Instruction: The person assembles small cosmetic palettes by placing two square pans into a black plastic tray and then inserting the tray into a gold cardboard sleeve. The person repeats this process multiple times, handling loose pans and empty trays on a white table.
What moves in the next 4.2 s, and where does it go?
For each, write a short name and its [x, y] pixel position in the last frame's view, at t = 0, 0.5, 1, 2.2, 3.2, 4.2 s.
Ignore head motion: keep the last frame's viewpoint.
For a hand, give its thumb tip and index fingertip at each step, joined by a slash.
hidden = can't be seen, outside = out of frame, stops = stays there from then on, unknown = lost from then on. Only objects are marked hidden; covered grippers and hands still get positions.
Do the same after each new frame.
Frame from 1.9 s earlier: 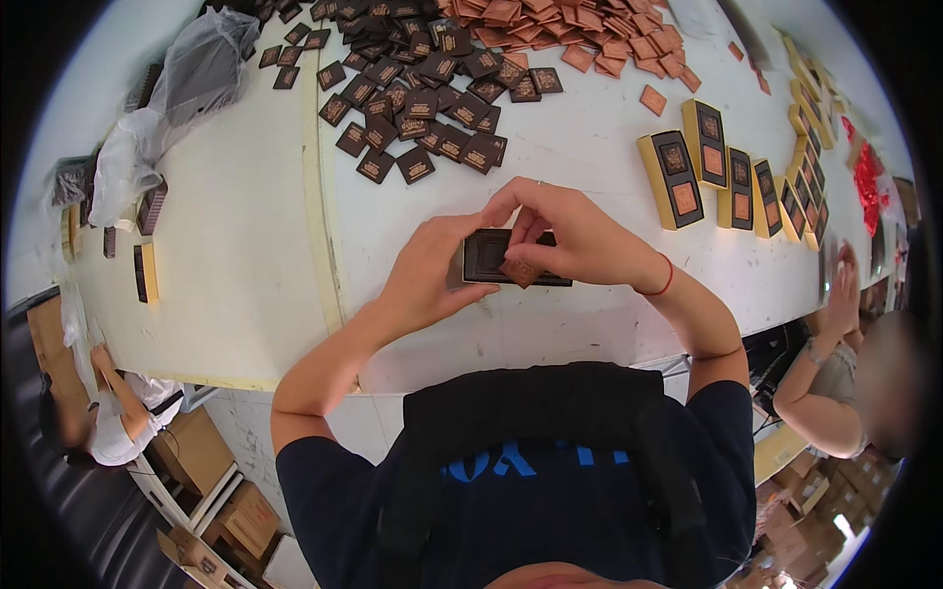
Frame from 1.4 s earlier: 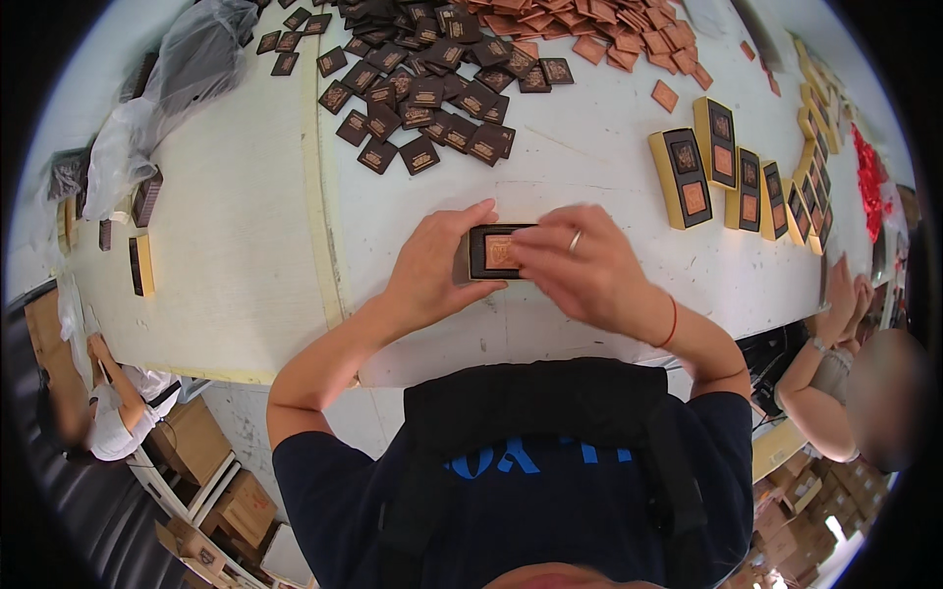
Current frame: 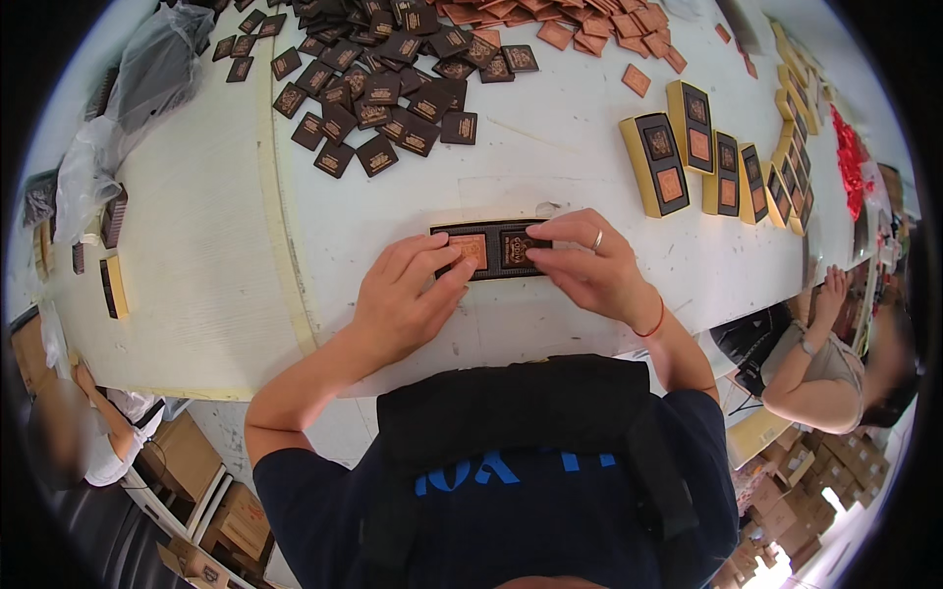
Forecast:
gold box with black tray: [492, 249] [493, 250] [494, 250] [634, 178] stops
copper square pan: [469, 252] [469, 253] [469, 253] [629, 157] stops
dark brown square pan: [517, 249] [518, 250] [535, 248] hidden [644, 197] [644, 197]
gold box with black tray: [113, 287] [113, 287] [113, 287] [121, 279] [455, 270] [472, 264]
left hand: [449, 288]/[472, 265] [449, 290]/[473, 266] [445, 283]/[470, 267] [132, 287]/[114, 299] [444, 293]/[438, 232] [432, 289]/[454, 273]
right hand: [551, 263]/[533, 253] [541, 269]/[529, 229] [532, 260]/[539, 230] [622, 196]/[632, 153] [495, 262]/[461, 259] [551, 87]/[525, 69]

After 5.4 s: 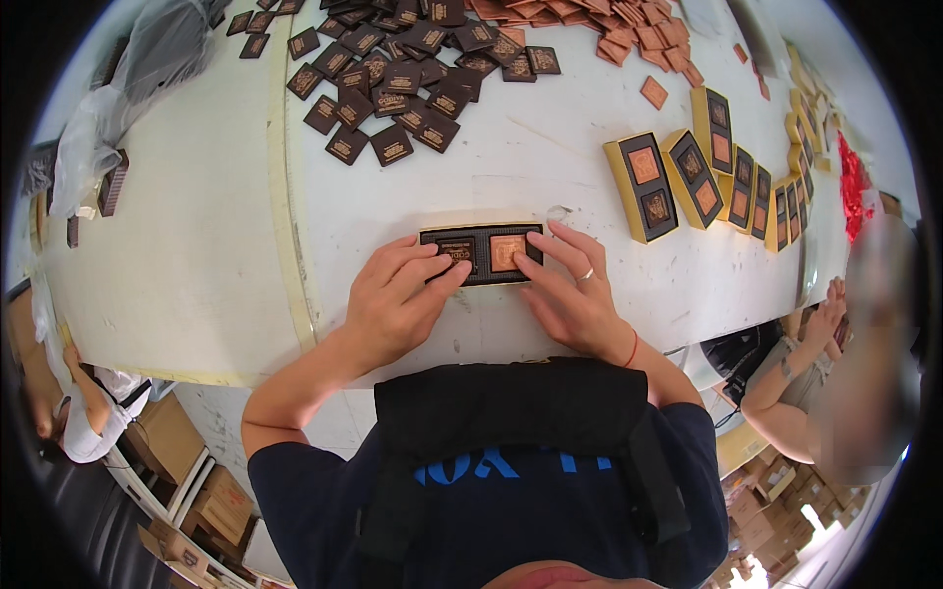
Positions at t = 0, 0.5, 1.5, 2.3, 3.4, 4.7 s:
gold box with black tray: [483, 253] [604, 221] [724, 113] stops
dark brown square pan: [457, 255] [561, 202] [715, 100] hidden hidden hidden
copper square pan: [507, 253] [609, 196] [731, 131] stops
gold box with black tray: hidden hidden hidden hidden [92, 280] [421, 279]
copper square pan: hidden hidden hidden hidden [663, 126] [459, 276]
left hand: [439, 283]/[466, 268] [403, 271]/[415, 255] [236, 231]/[228, 218] [339, 83]/[312, 43] [116, 245]/[101, 253] [422, 310]/[401, 245]
right hand: [531, 296]/[522, 261] [560, 242]/[586, 193] [639, 9]/[657, 4] outside [683, 96]/[657, 87] [489, 290]/[462, 279]

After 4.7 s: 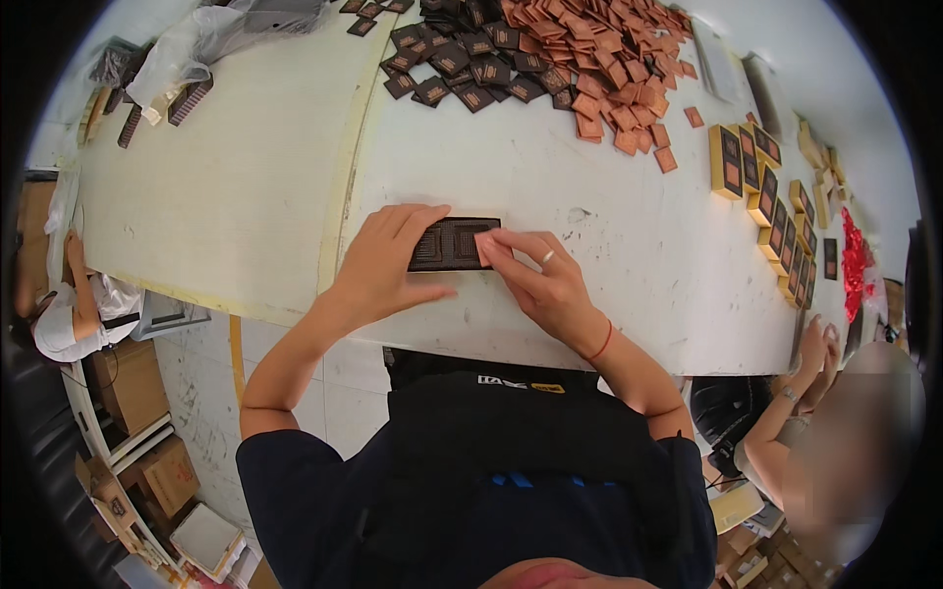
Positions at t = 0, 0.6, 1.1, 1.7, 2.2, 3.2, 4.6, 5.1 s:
gold box with black tray: [451, 244] [504, 261] [504, 261] [479, 247] [556, 214] [547, 217] [561, 221] [612, 219]
copper square pan: [485, 247] [547, 250] [524, 264] [519, 262] [602, 245] [599, 245] [600, 247] [650, 242]
dark brown square pan: hidden hidden hidden hidden [477, 176] [566, 263] [563, 223] [621, 210]
left hand: [443, 277]/[442, 207] [491, 288]/[506, 233] [488, 290]/[505, 235] [477, 122]/[473, 82] [472, 156]/[482, 142] [544, 262]/[577, 252] [535, 269]/[570, 229] [595, 381]/[649, 318]
right hand: [507, 271]/[489, 245] [557, 246]/[556, 237] [534, 267]/[545, 252] [529, 291]/[526, 266] [587, 273]/[613, 225] [584, 272]/[606, 229] [595, 273]/[610, 230] [662, 246]/[693, 220]

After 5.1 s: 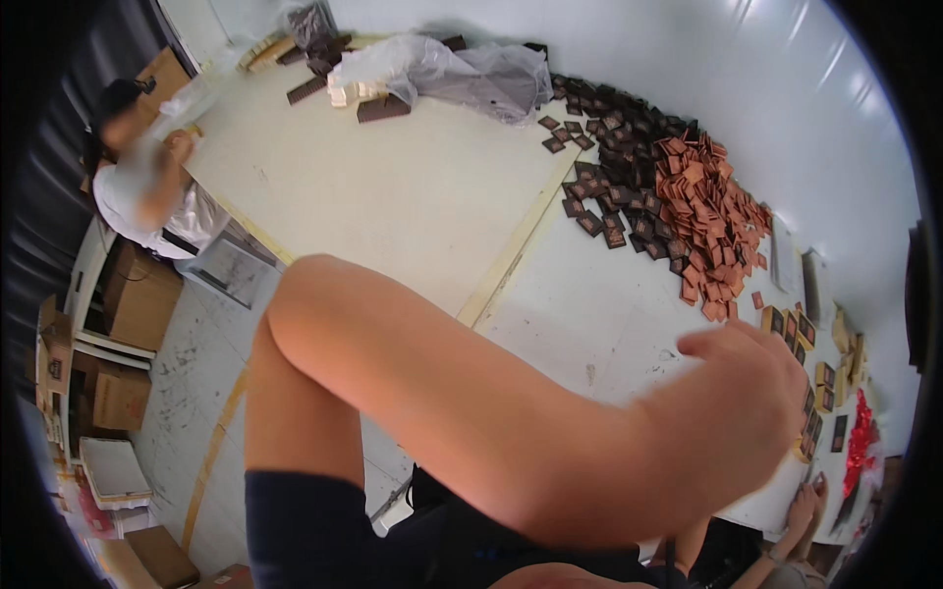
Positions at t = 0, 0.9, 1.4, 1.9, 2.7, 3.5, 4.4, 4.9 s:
gold box with black tray: [680, 365] [756, 377] stops
copper square pan: [712, 388] [760, 393] stops
dark brown square pan: [694, 358] [760, 361] stops
stack of black plastic trays: [533, 52] [506, 27] [530, 20] [547, 202] [527, 202] [523, 206] [524, 205] [478, 135]
left hand: [718, 446]/[758, 404] [532, 36]/[526, 31] [547, 33]/[547, 22] [546, 223]/[547, 194] [246, 152]/[253, 158] [283, 176]/[268, 167] [244, 197]/[240, 196] [244, 196]/[237, 195]
right hand: [716, 392]/[747, 373] [617, 442]/[636, 431] [618, 424]/[626, 421] [630, 390]/[648, 357] [552, 219]/[549, 201] [553, 222]/[552, 215] [546, 222]/[545, 216] [516, 281]/[509, 253]

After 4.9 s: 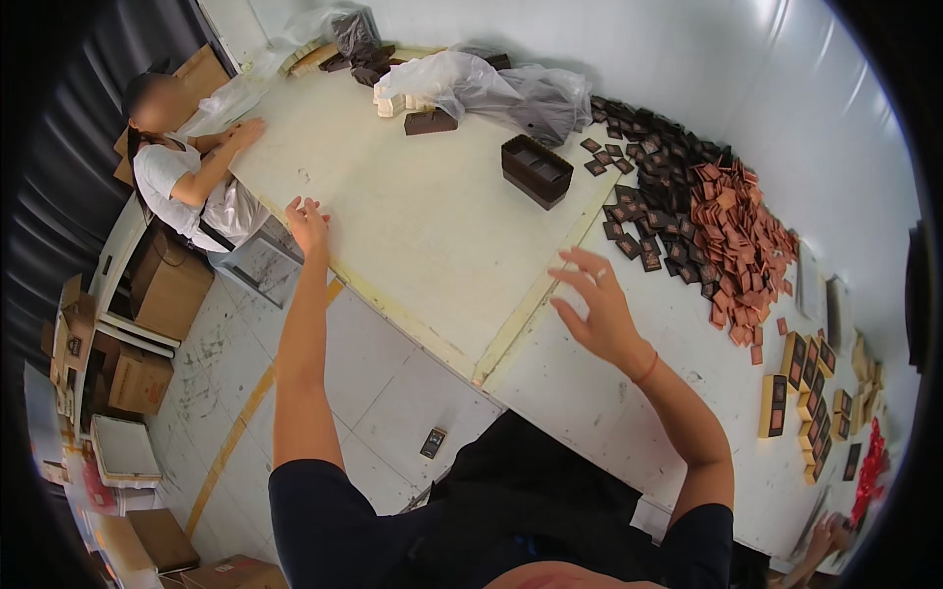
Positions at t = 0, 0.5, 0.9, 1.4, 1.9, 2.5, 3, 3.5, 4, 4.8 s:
gold box with black tray: hidden [346, 155] [640, 372] stops
gold box with black tray: hidden hidden hidden hidden [394, 17] [610, 298] [643, 330] stops
copper square pan: hidden hidden hidden hidden hidden hidden [681, 310] [653, 338] stops
dark brown square pan: hidden hidden hidden hidden hidden hidden hidden hidden [691, 271] [650, 308]
left hand: [309, 198]/[302, 198] [344, 166]/[341, 162] [430, 118]/[413, 108] [434, 105]/[424, 101] [385, 30]/[374, 31] [571, 281]/[576, 273] [612, 351]/[621, 303] [615, 359]/[630, 311] [619, 349]/[628, 311] [615, 351]/[627, 313]
right hand: [563, 299]/[560, 273] [608, 430]/[612, 398] [628, 444]/[661, 414] [629, 438]/[681, 404] [628, 430]/[671, 391] [656, 345]/[677, 309] [691, 312]/[693, 314] [625, 374]/[660, 344] [688, 277]/[696, 265] [655, 315]/[650, 301]

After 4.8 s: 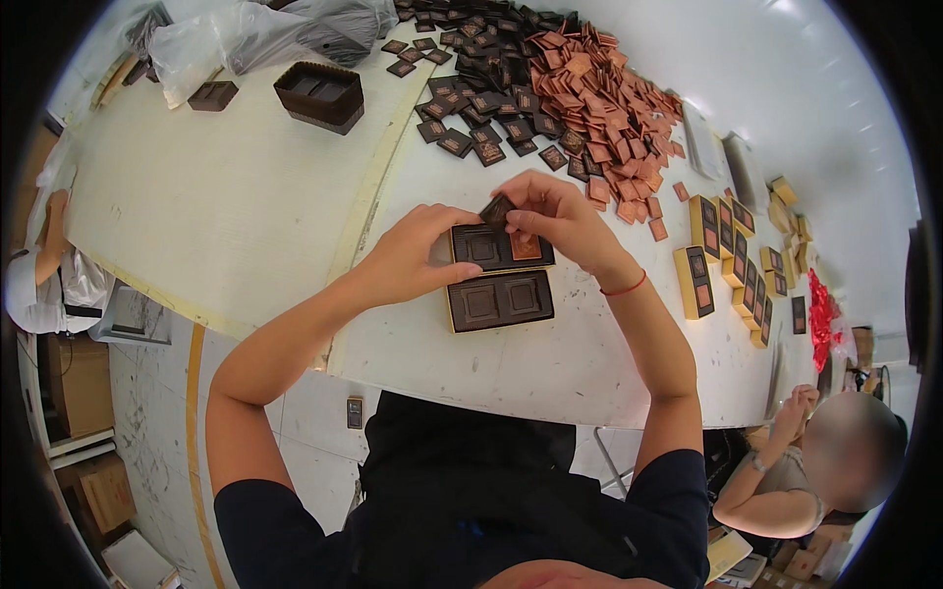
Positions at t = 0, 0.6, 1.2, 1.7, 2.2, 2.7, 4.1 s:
gold box with black tray: [500, 300] [500, 300] [518, 311] [531, 314] stops
gold box with black tray: [502, 244] [514, 249] [666, 293] stops
copper square pan: [526, 244] [605, 273] [681, 304] stops
dark brown square pan: [498, 211] [490, 249] [665, 287] stops
dark brown square pan: [455, 143] [455, 143] [469, 160] [515, 283] [503, 311] stops
copper square pan: hidden hidden [607, 192] [607, 192] [607, 192] [607, 192] [547, 313]
left hand: [471, 273]/[474, 223] [448, 230]/[449, 201] [457, 177]/[465, 149] [489, 279]/[502, 270] [493, 306]/[519, 290] [473, 339]/[501, 317] [476, 311]/[495, 284]
right hand: [508, 217]/[497, 201] [513, 271]/[499, 248] [526, 351]/[531, 284] [530, 351]/[531, 286] [532, 350]/[531, 287] [531, 349]/[532, 286] [556, 310]/[535, 291]

